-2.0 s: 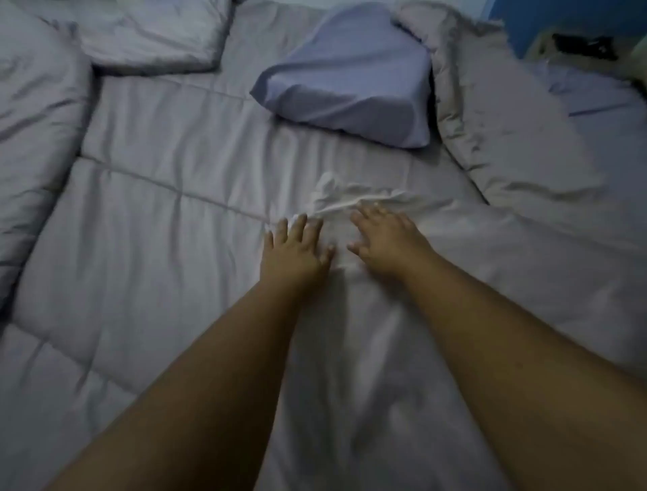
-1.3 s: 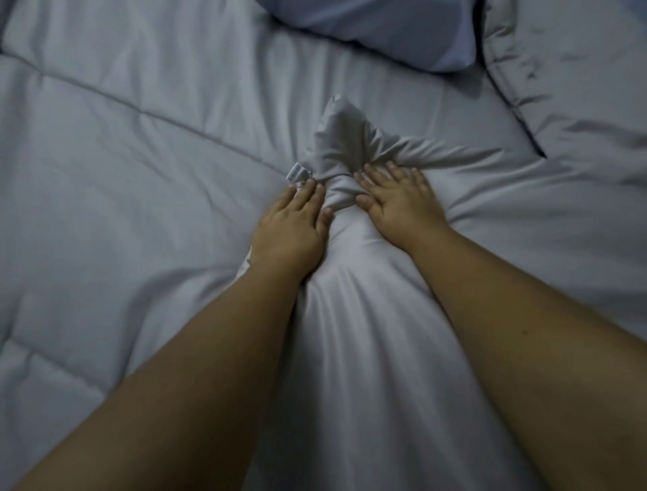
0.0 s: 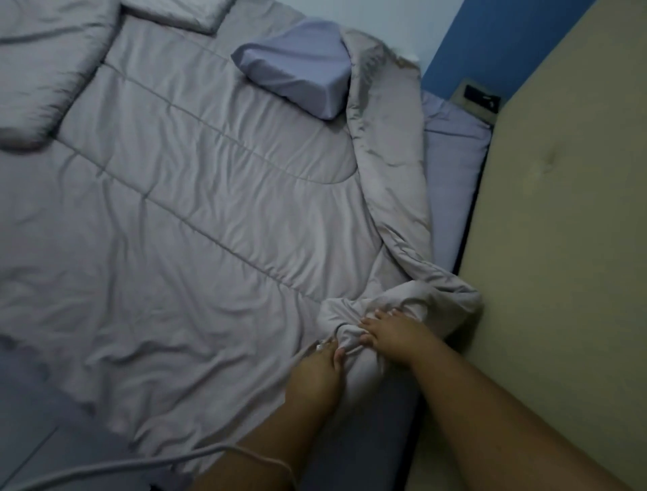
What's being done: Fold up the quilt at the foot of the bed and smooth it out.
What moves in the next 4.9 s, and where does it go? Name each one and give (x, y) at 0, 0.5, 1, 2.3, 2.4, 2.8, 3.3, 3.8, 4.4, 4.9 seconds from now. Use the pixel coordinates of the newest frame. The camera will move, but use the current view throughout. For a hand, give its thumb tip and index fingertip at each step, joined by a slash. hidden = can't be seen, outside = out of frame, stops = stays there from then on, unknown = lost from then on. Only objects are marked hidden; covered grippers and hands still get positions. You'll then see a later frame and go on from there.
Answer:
grey quilt: (222, 223) (246, 265) (270, 286) (278, 287) (279, 285) (282, 293) (285, 297) (284, 302) (292, 289) (206, 158)
left hand: (345, 342)/(337, 330) (397, 439)/(392, 428) (386, 467)/(383, 475) (394, 433)/(385, 440) (381, 383)/(379, 383) (363, 367)/(357, 343) (363, 364)/(356, 340) (359, 368)/(354, 340) (361, 366)/(356, 342) (362, 322)/(361, 291)
right hand: (360, 331)/(357, 320) (415, 427)/(418, 411) (393, 422)/(396, 411) (391, 355)/(401, 335) (391, 355)/(401, 334) (388, 356)/(400, 336) (395, 384)/(406, 381) (389, 416)/(400, 414) (382, 344)/(394, 332) (377, 319)/(390, 308)

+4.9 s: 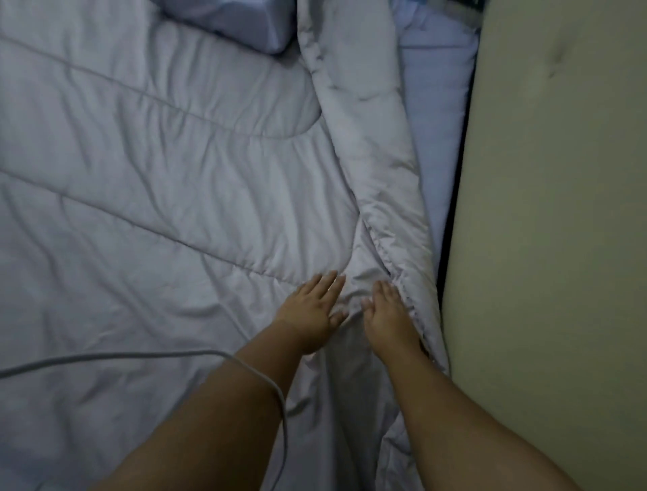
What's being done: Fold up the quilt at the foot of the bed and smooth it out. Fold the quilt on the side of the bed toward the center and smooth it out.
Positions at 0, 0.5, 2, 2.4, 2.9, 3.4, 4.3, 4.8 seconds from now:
grey quilt: (217, 238) (217, 238) (217, 238) (217, 238) (217, 238) (217, 238) (217, 238) outside
left hand: (346, 305)/(342, 267) (66, 86)/outside outside outside outside outside outside outside
right hand: (365, 296)/(379, 278) (147, 99)/(214, 78) outside outside outside outside outside outside

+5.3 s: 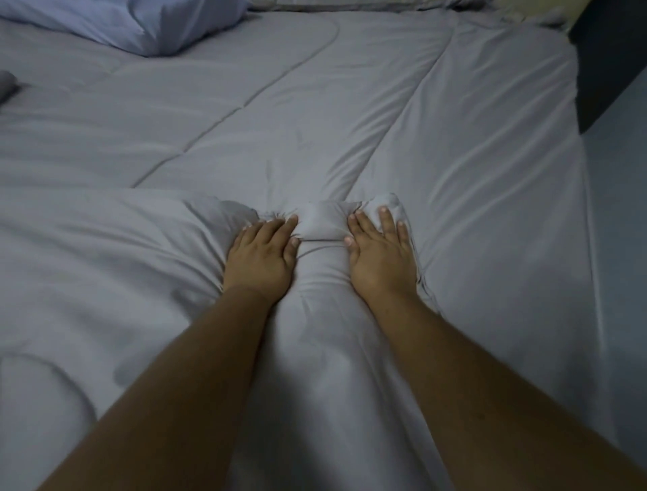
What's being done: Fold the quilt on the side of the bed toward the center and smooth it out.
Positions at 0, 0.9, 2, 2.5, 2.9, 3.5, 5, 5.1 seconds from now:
grey quilt: (313, 228) (241, 322) (163, 394) (162, 411) (158, 453) (123, 466) outside outside
left hand: (293, 239)/(289, 222) outside unknown
right hand: (350, 235)/(353, 210) outside unknown

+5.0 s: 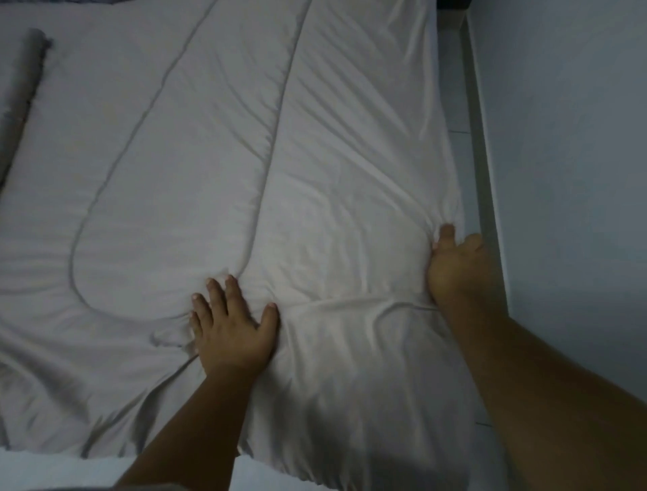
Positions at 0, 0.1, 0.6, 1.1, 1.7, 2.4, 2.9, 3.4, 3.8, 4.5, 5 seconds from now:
grey quilt: (248, 228) (249, 227) (248, 226) (232, 193) (232, 193) (232, 193) (13, 100) (4, 99) outside outside outside
left hand: (271, 307)/(227, 278) (273, 305)/(228, 278) (276, 307)/(230, 276) (217, 265)/(190, 229) outside outside outside outside outside outside outside
right hand: (449, 249)/(448, 234) (414, 250)/(425, 238) (410, 260)/(433, 242) (296, 232)/(317, 204) (5, 183)/(46, 165) outside (17, 78)/(35, 68) outside/(17, 100) outside outside outside

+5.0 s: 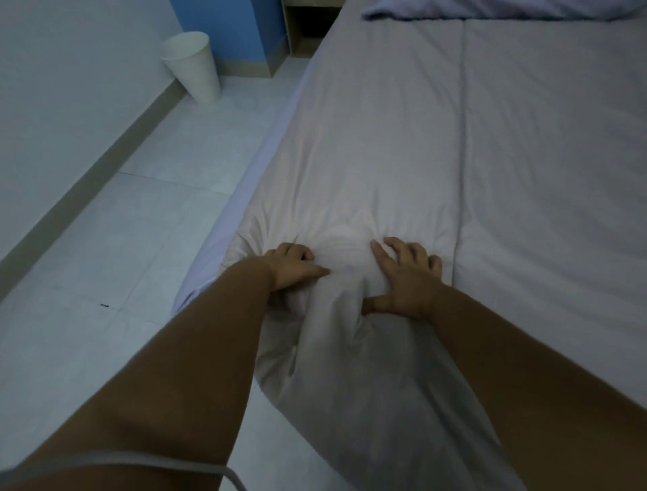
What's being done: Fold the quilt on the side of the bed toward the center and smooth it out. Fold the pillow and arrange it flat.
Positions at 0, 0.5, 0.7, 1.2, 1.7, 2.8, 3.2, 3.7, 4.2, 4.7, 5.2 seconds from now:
grey quilt: (440, 223) (443, 234) (424, 234) (369, 223) (352, 174) (348, 89) (360, 72) (372, 54) (384, 31) outside outside
left hand: (327, 276)/(311, 256) (335, 302)/(314, 250) (295, 256)/(286, 232) (222, 229)/(211, 242) (236, 184)/(230, 209) (296, 91)/(294, 106) (294, 91)/(293, 113) (334, 29)/(332, 57) (335, 29)/(331, 41) outside outside
right hand: (358, 306)/(371, 241) (343, 309)/(372, 243) (338, 294)/(372, 241) (309, 254)/(343, 217) (307, 213)/(336, 186) (307, 101)/(333, 88) (297, 88)/(328, 86) (333, 41)/(361, 47) (344, 25)/(364, 45) outside outside

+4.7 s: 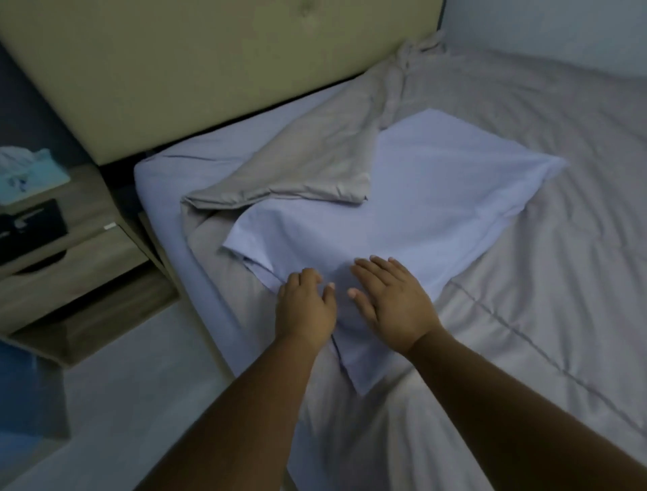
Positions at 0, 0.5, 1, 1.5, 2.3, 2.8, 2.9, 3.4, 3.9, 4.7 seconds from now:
grey quilt: (516, 283) (361, 119) (362, 80) (234, 101) (209, 145) (208, 151) (206, 150) (236, 125) stops
left hand: (329, 286)/(318, 283) (335, 203)/(353, 179) (317, 157)/(321, 167) (163, 108)/(165, 114) (136, 166)/(132, 178) (130, 173)/(128, 185) (128, 173)/(124, 184) (150, 146)/(139, 156) (303, 103)/(294, 104) (407, 149)/(395, 137)
right hand: (352, 280)/(359, 273) (363, 175)/(381, 171) (361, 158)/(372, 156) (224, 130)/(236, 126) (158, 162)/(176, 158) (149, 169)/(166, 164) (149, 169)/(164, 160) (176, 140)/(193, 132) (337, 114)/(360, 104) (479, 190)/(495, 193)

